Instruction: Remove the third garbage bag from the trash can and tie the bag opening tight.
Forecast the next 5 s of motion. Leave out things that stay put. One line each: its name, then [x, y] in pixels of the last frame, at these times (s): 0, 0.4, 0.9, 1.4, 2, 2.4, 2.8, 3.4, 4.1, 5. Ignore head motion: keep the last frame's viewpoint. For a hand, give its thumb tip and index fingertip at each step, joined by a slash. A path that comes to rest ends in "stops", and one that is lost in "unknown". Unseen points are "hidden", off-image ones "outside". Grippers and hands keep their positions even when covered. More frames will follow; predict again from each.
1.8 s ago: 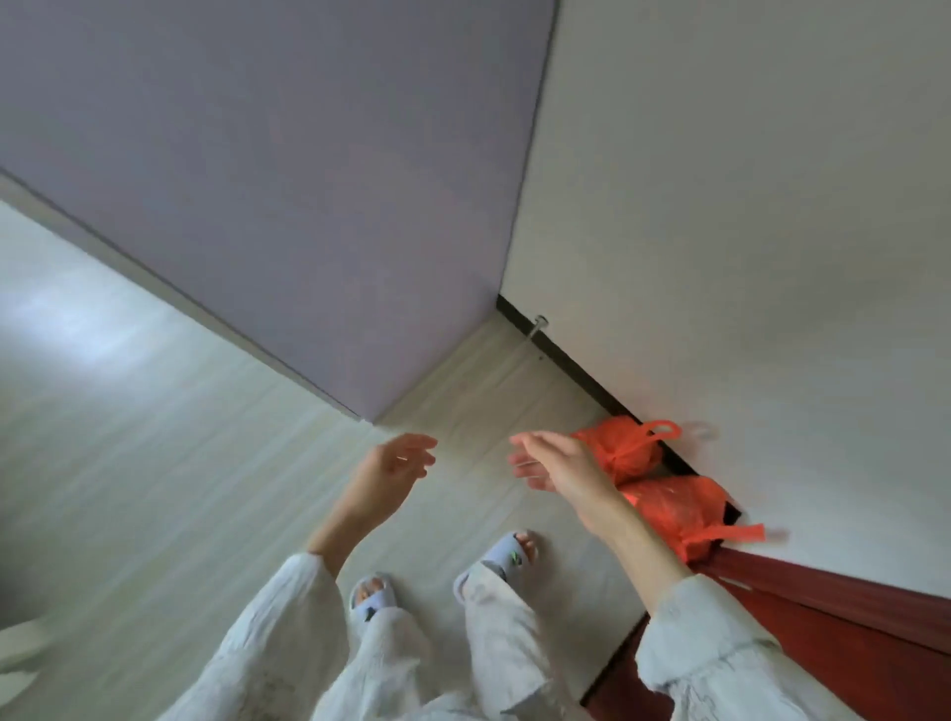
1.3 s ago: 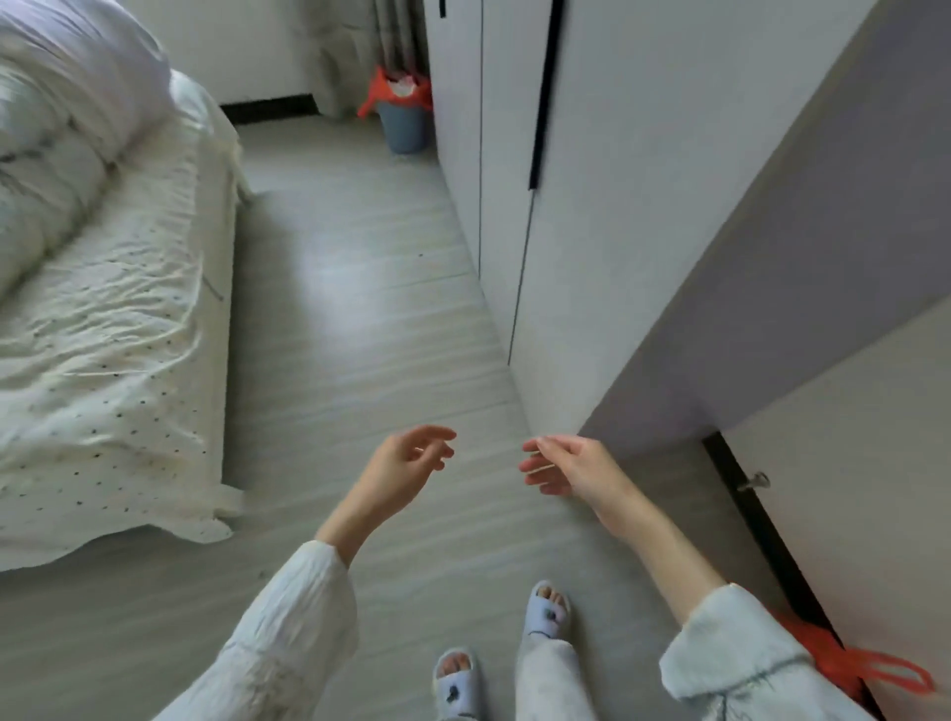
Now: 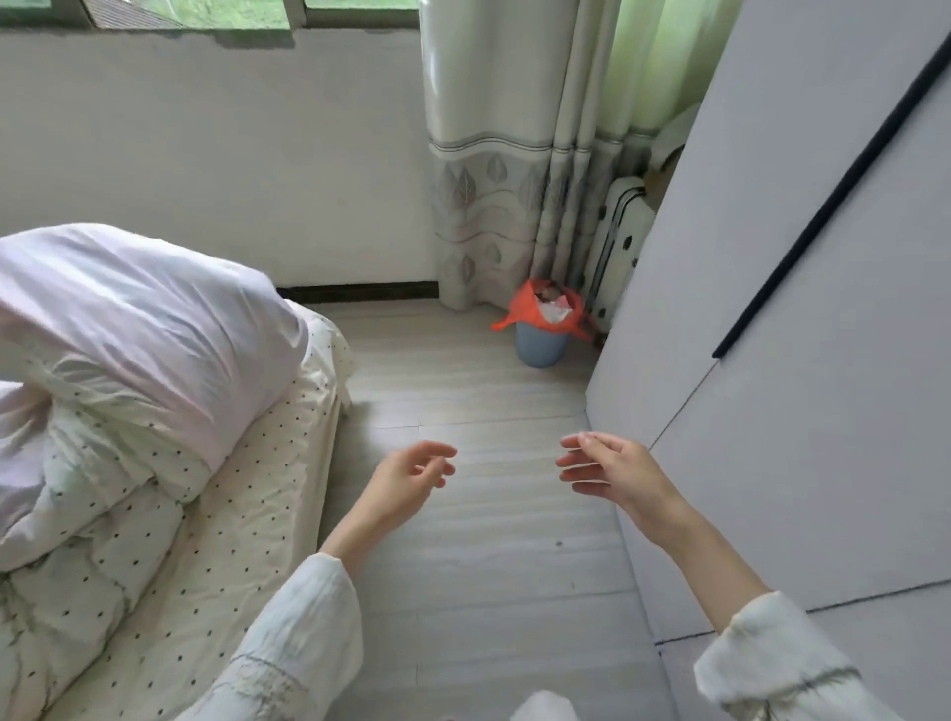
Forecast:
red plastic garbage bag: [544, 308] [544, 308] [544, 308] [544, 308] [544, 308] [551, 290] [557, 262] [555, 258] [542, 251] [552, 191]
left hand: [440, 458]/[458, 453] [471, 293]/[484, 291] [502, 246]/[510, 249] [511, 288]/[514, 294] [510, 316]/[511, 328] [516, 288]/[518, 285] [542, 251]/[545, 249] [539, 244]/[542, 242] [517, 239]/[518, 240] [537, 181]/[543, 173]
right hand: [580, 434]/[559, 447] [571, 276]/[558, 284] [574, 233]/[567, 239] [577, 299]/[573, 297] [592, 328]/[584, 329] [592, 302]/[592, 300] [587, 259]/[583, 258] [576, 247]/[571, 246] [572, 231]/[570, 235] [587, 169]/[583, 172]

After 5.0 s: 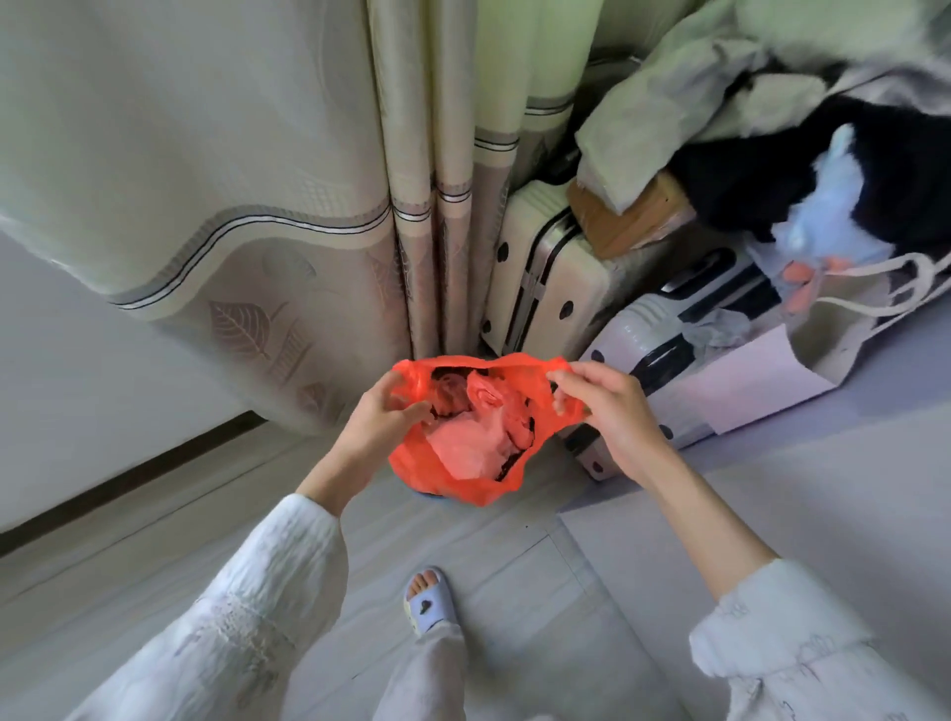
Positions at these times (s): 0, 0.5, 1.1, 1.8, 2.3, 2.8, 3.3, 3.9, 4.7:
red plastic garbage bag: [475, 427] [553, 683] outside [486, 647] [480, 631] [477, 646] [483, 646] [468, 649] [469, 650]
left hand: [427, 410]/[435, 393] [458, 588]/[459, 601] [451, 666]/[446, 676] [466, 595]/[457, 579] [443, 576]/[441, 572] [458, 639]/[423, 595] [447, 595]/[455, 590] [433, 603]/[435, 593] [421, 605]/[428, 614]
right hand: [553, 374]/[543, 382] [662, 610]/[652, 605] [560, 653]/[555, 651] [537, 598]/[572, 569] [524, 570]/[518, 584] [547, 582]/[531, 600] [553, 596]/[535, 618] [511, 602]/[520, 582] [519, 607]/[507, 628]

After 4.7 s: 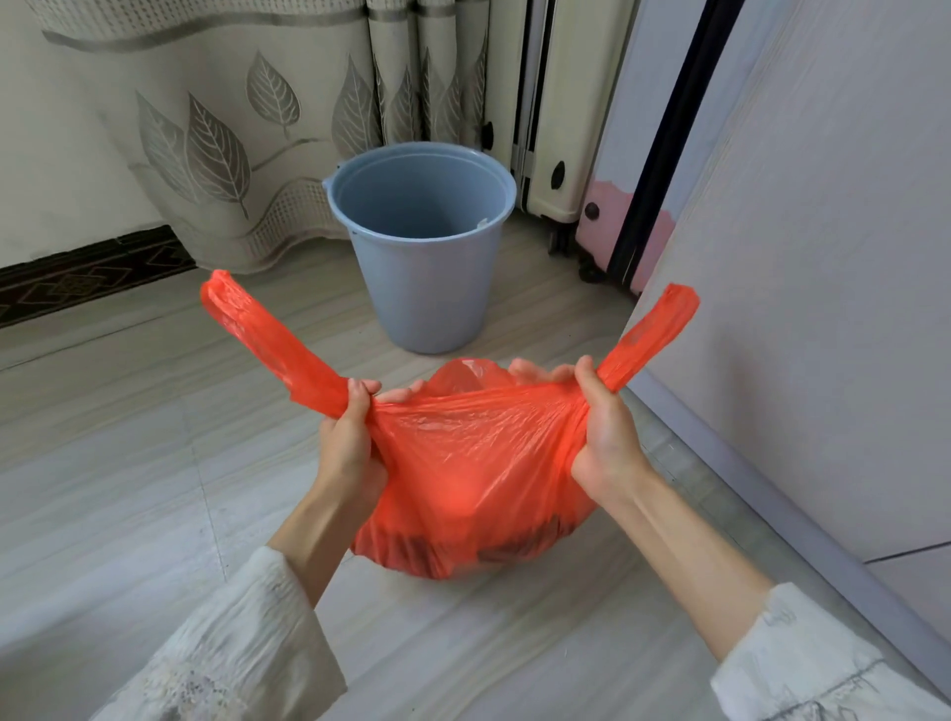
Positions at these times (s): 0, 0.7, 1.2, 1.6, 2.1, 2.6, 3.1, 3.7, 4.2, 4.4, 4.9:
red plastic garbage bag: [468, 473] [463, 524] [479, 568] [475, 572] [471, 575] [474, 561] [481, 569] [479, 548] [480, 537] [489, 543] [505, 525]
left hand: [362, 376]/[376, 388] [415, 422]/[411, 442] [435, 429]/[448, 453] [466, 461]/[459, 493] [457, 484]/[454, 505] [462, 469]/[452, 488] [478, 476]/[481, 464] [439, 424]/[435, 431] [399, 376]/[393, 388] [363, 412]/[346, 424] [318, 451]/[308, 456]
right hand: [574, 354]/[553, 379] [528, 392]/[510, 416] [519, 435]/[511, 450] [503, 472]/[517, 467] [515, 453]/[538, 469] [530, 455]/[504, 439] [544, 452]/[512, 414] [542, 418]/[541, 414] [587, 397]/[603, 403] [641, 447]/[652, 442] [666, 470]/[670, 463]

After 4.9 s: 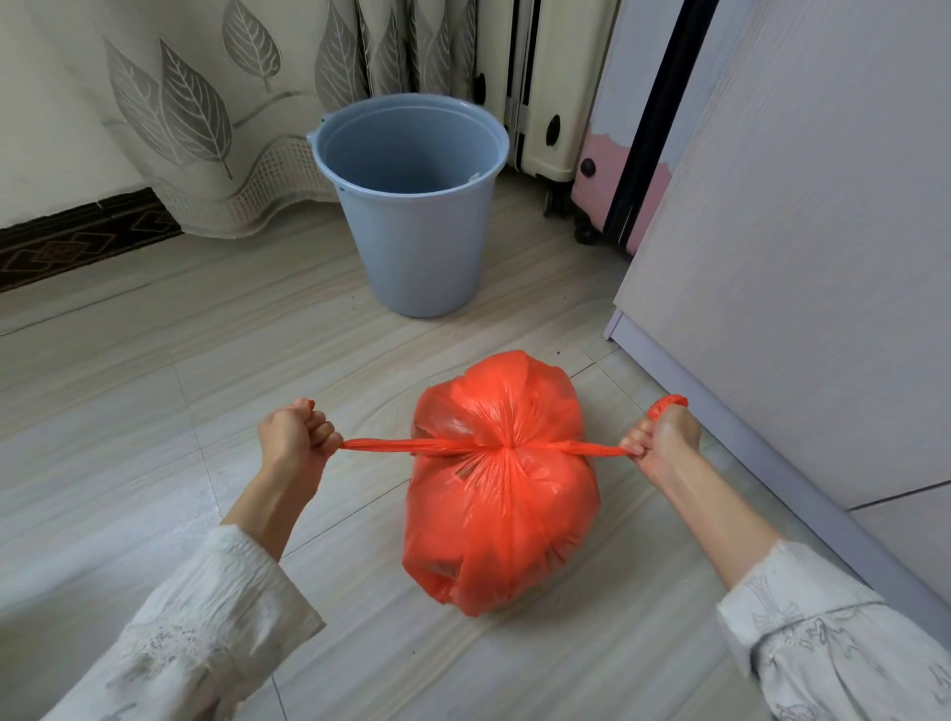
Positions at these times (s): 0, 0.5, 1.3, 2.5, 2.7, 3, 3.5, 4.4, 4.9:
red plastic garbage bag: [499, 479] [510, 481] [515, 481] [505, 474] [508, 472] [497, 507] [468, 515] [471, 506] [477, 488]
left hand: [313, 411]/[302, 416] [333, 364]/[338, 364] [460, 385]/[488, 400] [429, 360]/[435, 395] [434, 349]/[446, 385] [438, 342]/[447, 375] [473, 355]/[486, 341] [487, 452]/[485, 379] [452, 393]/[423, 426]
right hand: [658, 424]/[662, 417] [665, 391]/[640, 385] [622, 389]/[583, 366] [586, 361]/[573, 383] [529, 358]/[519, 387] [506, 407]/[500, 400] [456, 445]/[443, 442] [491, 392]/[494, 441] [511, 393]/[497, 414]

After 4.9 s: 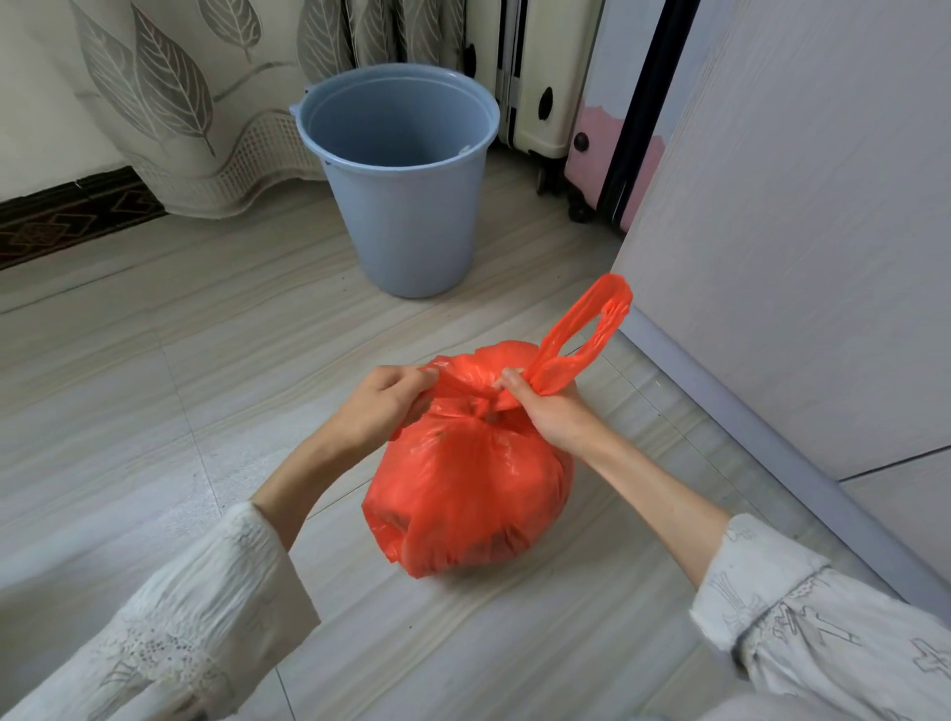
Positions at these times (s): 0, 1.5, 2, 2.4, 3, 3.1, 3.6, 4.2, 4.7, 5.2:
red plastic garbage bag: [470, 464] [480, 486] [478, 485] [484, 484] [492, 479] [495, 478] [482, 479] [483, 471] [517, 460] [522, 447]
left hand: [443, 368]/[414, 401] [511, 439]/[516, 431] [493, 434]/[488, 439] [499, 437]/[507, 422] [505, 415]/[506, 424] [507, 417]/[505, 425] [483, 414]/[504, 412] [502, 408]/[490, 402] [502, 419]/[501, 433] [484, 449]/[470, 458]
right hand: [504, 370]/[490, 390] [513, 440]/[514, 440] [505, 451]/[505, 441] [512, 443]/[512, 432] [514, 417]/[529, 416] [514, 411]/[519, 403] [512, 411]/[508, 392] [509, 404]/[513, 396] [551, 373]/[559, 370] [557, 401]/[562, 391]

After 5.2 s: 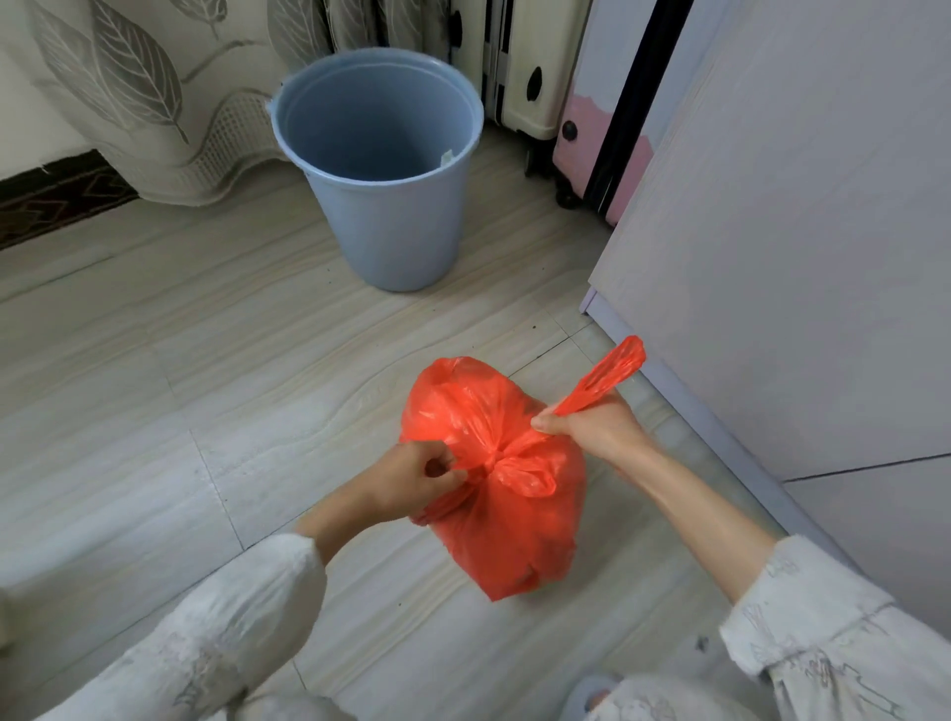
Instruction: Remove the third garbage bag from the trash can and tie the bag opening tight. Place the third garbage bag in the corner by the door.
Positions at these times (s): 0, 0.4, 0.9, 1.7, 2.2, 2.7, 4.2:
red plastic garbage bag: [496, 470] [625, 467] hidden hidden hidden hidden hidden
left hand: [462, 471]/[449, 479] [480, 476]/[509, 508] unknown
right hand: [530, 426]/[534, 420] [686, 425]/[716, 405] unknown

